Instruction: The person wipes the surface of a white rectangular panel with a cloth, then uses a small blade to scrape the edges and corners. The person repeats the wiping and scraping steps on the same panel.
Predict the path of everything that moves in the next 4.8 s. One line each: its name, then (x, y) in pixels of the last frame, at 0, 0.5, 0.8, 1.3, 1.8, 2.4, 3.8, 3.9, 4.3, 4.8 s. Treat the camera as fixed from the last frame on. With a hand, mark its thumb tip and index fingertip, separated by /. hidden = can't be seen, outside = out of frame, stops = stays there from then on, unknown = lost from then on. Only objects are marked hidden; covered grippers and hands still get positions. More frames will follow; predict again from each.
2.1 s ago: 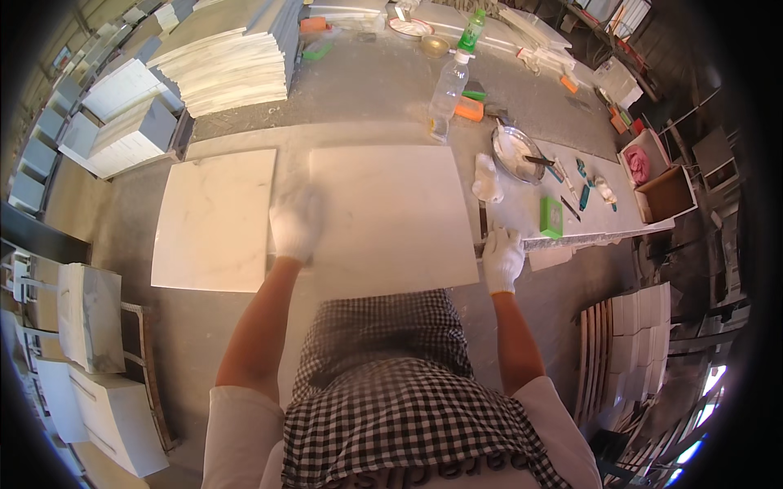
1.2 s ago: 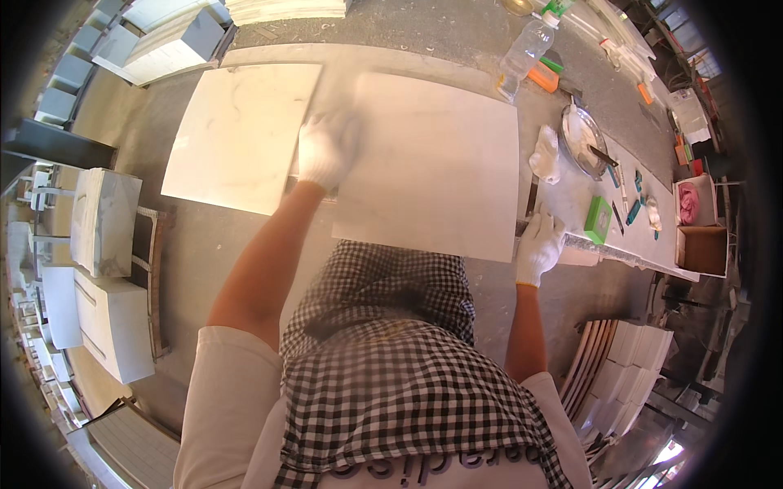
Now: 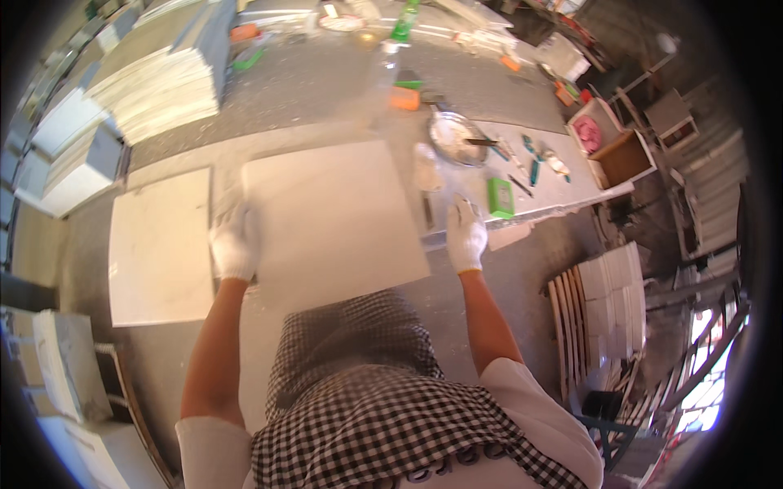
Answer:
thin metal scraper blade: hidden (465, 159) (465, 153) (457, 157) (457, 154) (341, 240) (297, 237) (299, 239) (296, 243) (293, 242)
left hand: (250, 215)/(247, 205) (245, 217)/(242, 206) (247, 217)/(244, 207) (247, 217)/(244, 207) (251, 215)/(248, 203) (249, 213)/(247, 200) (277, 327)/(278, 319) stops
right hand: (453, 208)/(459, 197) (471, 159)/(475, 160) (476, 170)/(476, 158) (467, 163)/(462, 148) (471, 158)/(473, 170) (361, 242)/(356, 246) (318, 243)/(320, 236) (321, 242)/(324, 237) (315, 240)/(311, 243) (310, 235)/(308, 243)

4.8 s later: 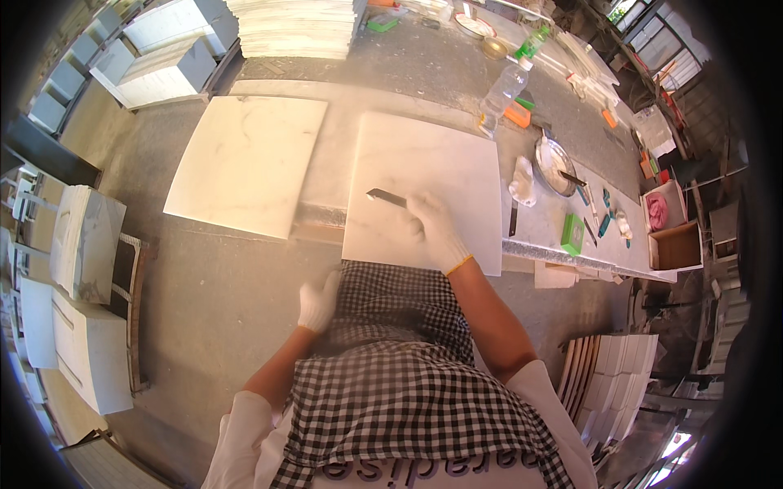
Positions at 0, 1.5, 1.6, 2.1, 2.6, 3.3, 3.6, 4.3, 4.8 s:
thin metal scraper blade: (389, 198) (371, 201) (369, 200) (379, 233) (396, 291) hidden hidden hidden (507, 279)
left hand: (334, 273)/(336, 269) (329, 264)/(343, 280) (327, 265)/(339, 280) (321, 265)/(335, 281) (287, 263)/(302, 275) (302, 274)/(301, 269) (368, 283)/(368, 257) (479, 183)/(469, 142) (493, 286)/(507, 257)
right hand: (409, 198)/(402, 205) (380, 215)/(383, 220) (378, 221)/(380, 214) (393, 253)/(393, 231) (417, 308)/(415, 301) (418, 315)/(419, 307) (433, 310)/(433, 295) (481, 308)/(482, 300) (499, 295)/(497, 291)

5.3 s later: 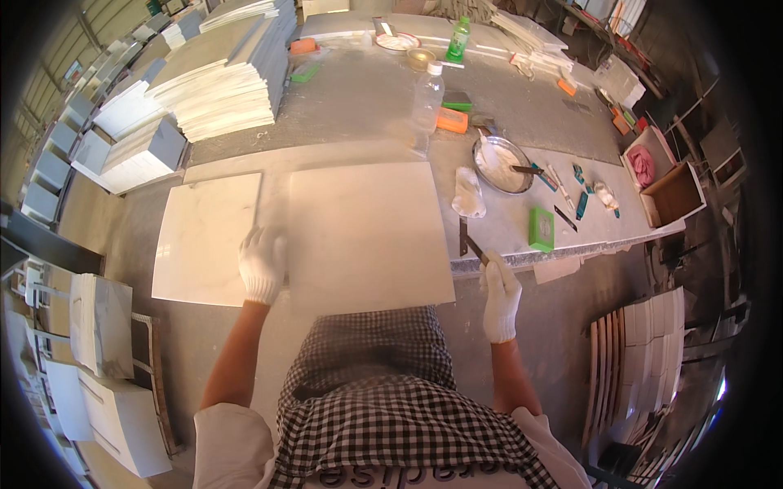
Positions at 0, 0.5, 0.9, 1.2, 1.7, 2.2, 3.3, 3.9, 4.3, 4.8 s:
thin metal scraper blade: (476, 249) (510, 185) (509, 182) (507, 186) hidden hidden (338, 252) (330, 255) stops
left hand: (281, 240)/(273, 228) (279, 221)/(272, 215) (279, 221)/(271, 215) (279, 221)/(270, 215) (281, 224)/(272, 218) (282, 219)/(275, 215) stops
right hand: (490, 267)/(487, 253) (525, 195)/(524, 191) (521, 185)/(522, 183) (517, 184)/(517, 183) (484, 157)/(491, 148) (493, 152)/(502, 151) (340, 258)/(345, 250) stops

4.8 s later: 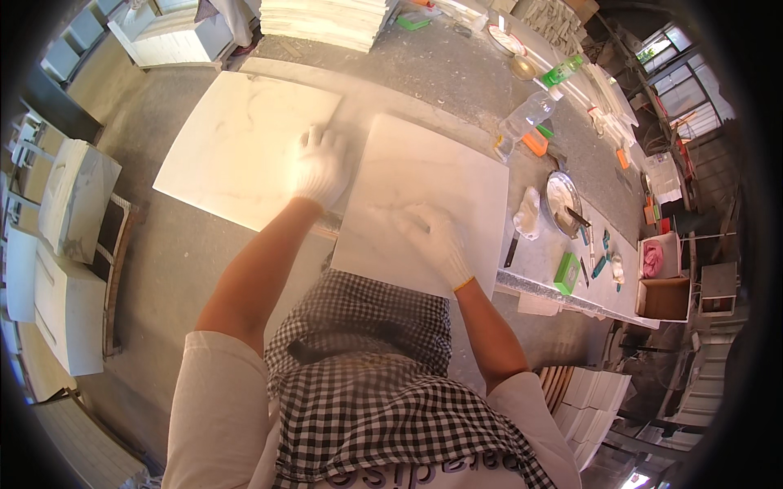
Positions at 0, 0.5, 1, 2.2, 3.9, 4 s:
thin metal scraper blade: (387, 214) hidden hidden hidden (499, 255) (497, 253)
left hand: (348, 154)/(339, 147) (344, 154)/(339, 141) (338, 155)/(331, 146) (349, 151)/(342, 137) (368, 157)/(362, 144) (386, 173)/(380, 159)
right hand: (400, 222)/(403, 215) (428, 203)/(431, 197) (545, 179)/(543, 181) (559, 217)/(557, 211) (500, 266)/(495, 255) (496, 270)/(490, 257)

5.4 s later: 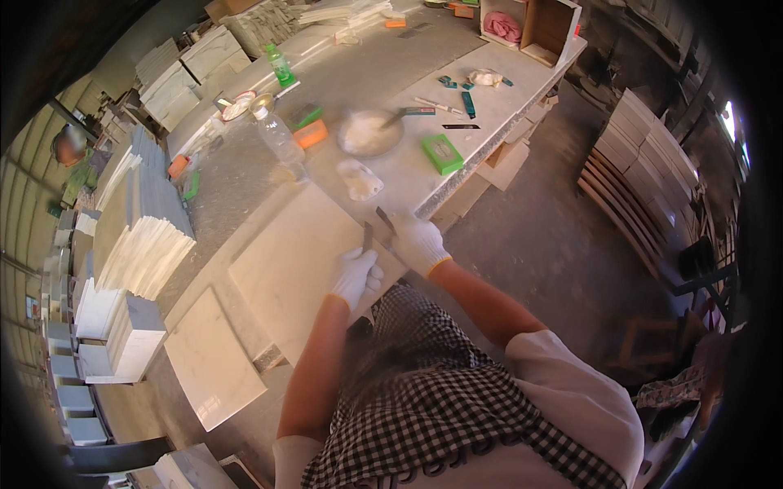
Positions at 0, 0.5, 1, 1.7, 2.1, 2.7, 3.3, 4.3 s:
thin metal scraper blade: (367, 237) (385, 235) (390, 233) stops
thin metal scraper blade: (385, 220) (393, 232) (397, 231) (397, 229) (395, 229) (395, 229) (401, 227) (403, 224)
left hand: (374, 249)/(376, 256) (394, 243)/(391, 252) (390, 241)/(386, 250) stops
right hand: (393, 235)/(392, 224) (404, 245)/(407, 235) (406, 246)/(411, 243) (406, 246)/(408, 241) (404, 237)/(406, 233) (403, 239)/(402, 233) (408, 239)/(413, 237) (409, 235)/(414, 236)

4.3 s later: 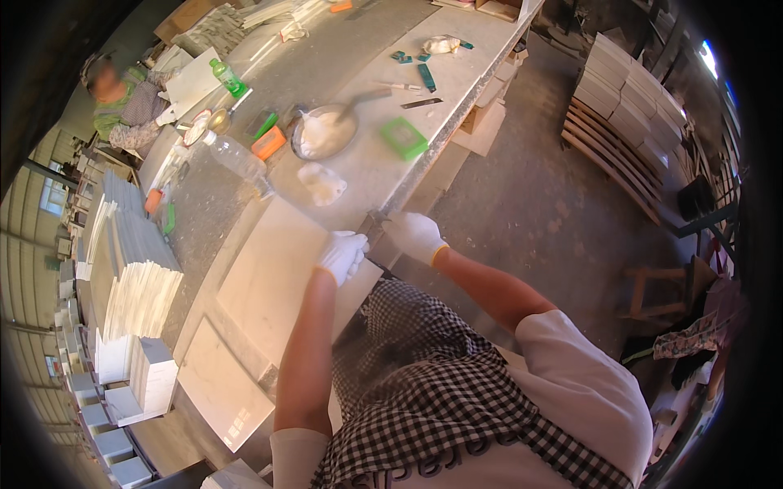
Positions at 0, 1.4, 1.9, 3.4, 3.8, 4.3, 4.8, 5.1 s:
thin metal scraper blade: (365, 226) (360, 224) hidden (365, 227) (366, 230) (360, 243) (352, 250) (350, 251)
thin metal scraper blade: (378, 218) (365, 222) (370, 216) hidden hidden hidden (366, 180) (366, 180)
left hand: (365, 235)/(365, 249) (348, 241)/(342, 231) (350, 242)/(340, 228) (365, 239)/(366, 254) (363, 245)/(368, 258) (356, 260)/(366, 270) (353, 271)/(366, 274) (359, 274)/(375, 275)
right hand: (386, 228)/(392, 227) (384, 232)/(382, 227) (388, 224)/(373, 212) (377, 249)/(380, 244) (375, 250)/(379, 246) (384, 197)/(386, 193) (357, 232)/(352, 240) (347, 265)/(350, 270)

